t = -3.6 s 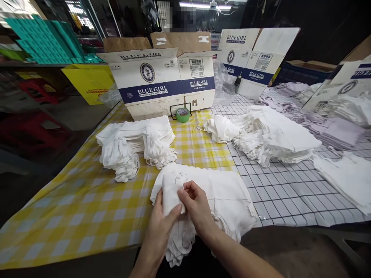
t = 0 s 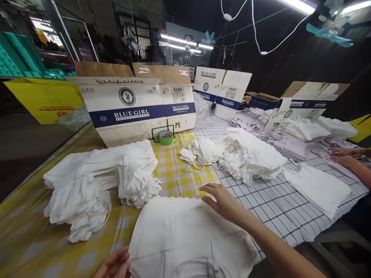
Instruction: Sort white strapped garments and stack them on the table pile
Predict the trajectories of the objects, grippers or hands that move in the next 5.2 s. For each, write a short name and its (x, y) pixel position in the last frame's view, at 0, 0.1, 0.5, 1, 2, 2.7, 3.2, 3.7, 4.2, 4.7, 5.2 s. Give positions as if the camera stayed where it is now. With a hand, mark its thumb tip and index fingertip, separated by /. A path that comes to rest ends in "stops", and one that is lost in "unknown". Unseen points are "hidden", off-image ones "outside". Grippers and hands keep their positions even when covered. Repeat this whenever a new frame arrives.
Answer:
white strapped garment: (188, 236) (188, 236) (194, 235) (196, 237) (195, 241) (193, 227) (191, 229) (191, 235) (190, 245) (193, 249) (193, 243)
right hand: (204, 196)/(199, 191) (220, 204)/(213, 198) (244, 234)/(238, 225) (238, 247)/(227, 237) (225, 248)/(215, 256) (221, 226)/(217, 225) (221, 219)/(217, 219) (229, 225)/(224, 224) (242, 239)/(228, 232) (274, 261)/(262, 249) (271, 273)/(259, 267)

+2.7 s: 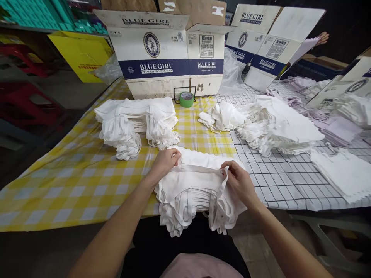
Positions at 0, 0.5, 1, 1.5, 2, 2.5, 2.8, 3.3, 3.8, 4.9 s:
white strapped garment: (202, 165) (200, 166) (200, 169) (198, 173) (200, 176) (200, 173) (200, 173) (198, 171) (208, 169) (200, 163)
left hand: (180, 155)/(181, 159) (180, 155)/(181, 159) (173, 170)/(173, 162) (162, 198)/(162, 185) (170, 213)/(167, 200) (172, 211)/(168, 200) (174, 211)/(170, 200) (174, 209)/(171, 198) unknown
right hand: (226, 170)/(222, 170) (227, 164)/(223, 165) (233, 169)/(229, 169) (243, 180)/(232, 174) (268, 195)/(260, 187) (262, 201)/(253, 197) (250, 221)/(243, 223) (207, 246)/(206, 235) (251, 195)/(254, 179) (233, 152)/(233, 146)

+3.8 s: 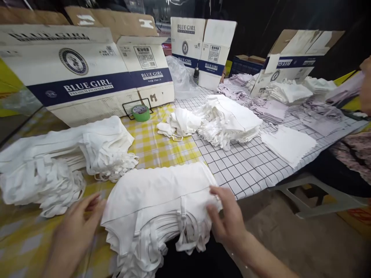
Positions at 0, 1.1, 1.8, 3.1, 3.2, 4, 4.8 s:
white strapped garment: (159, 197) (154, 193) (130, 151) (166, 211) (165, 212) (64, 194) (82, 146)
right hand: (210, 208)/(208, 190) (192, 161)/(192, 154) (208, 139)/(207, 136) (223, 206)/(219, 212) (223, 205)/(218, 209) (126, 146)/(130, 149) (105, 123)/(107, 125)

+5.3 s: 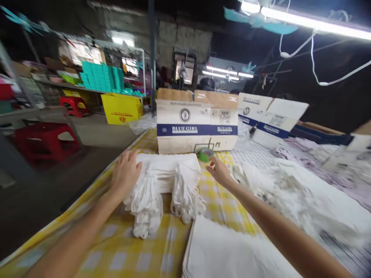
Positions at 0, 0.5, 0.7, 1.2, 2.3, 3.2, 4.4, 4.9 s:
white strapped garment: (235, 253) (235, 253) (235, 253) (238, 265) (237, 255) (241, 257) (260, 277) (257, 273)
left hand: (141, 164)/(139, 153) outside/(233, 277) outside outside (220, 230)/(217, 233) (225, 238)/(218, 234) outside outside
right hand: (209, 168)/(208, 162) outside outside outside (298, 259)/(292, 262) (295, 262)/(289, 257) outside unknown

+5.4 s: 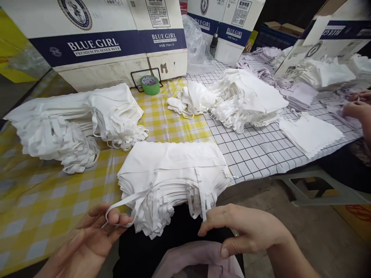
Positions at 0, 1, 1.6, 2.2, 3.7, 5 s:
white strapped garment: (172, 164) (174, 163) (172, 162) (173, 162) (166, 174) (162, 176)
right hand: (227, 267)/(200, 237) (229, 162)/(222, 161) (209, 139)/(212, 144) (208, 141)/(209, 138) (229, 174)/(230, 174) (227, 173)/(233, 175)

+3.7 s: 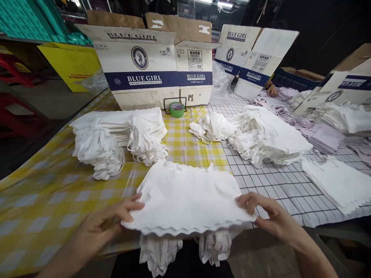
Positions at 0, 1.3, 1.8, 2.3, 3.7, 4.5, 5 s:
white strapped garment: (189, 201) (186, 202) (106, 192) (71, 138) (116, 125) (120, 121) (120, 121)
left hand: (126, 220)/(128, 223) (118, 230)/(125, 224) unknown
right hand: (253, 215)/(254, 215) (250, 214)/(257, 219) (204, 157)/(210, 157) (143, 104)/(151, 109) (132, 123)/(127, 122) (202, 172)/(197, 168) (221, 194)/(214, 191)

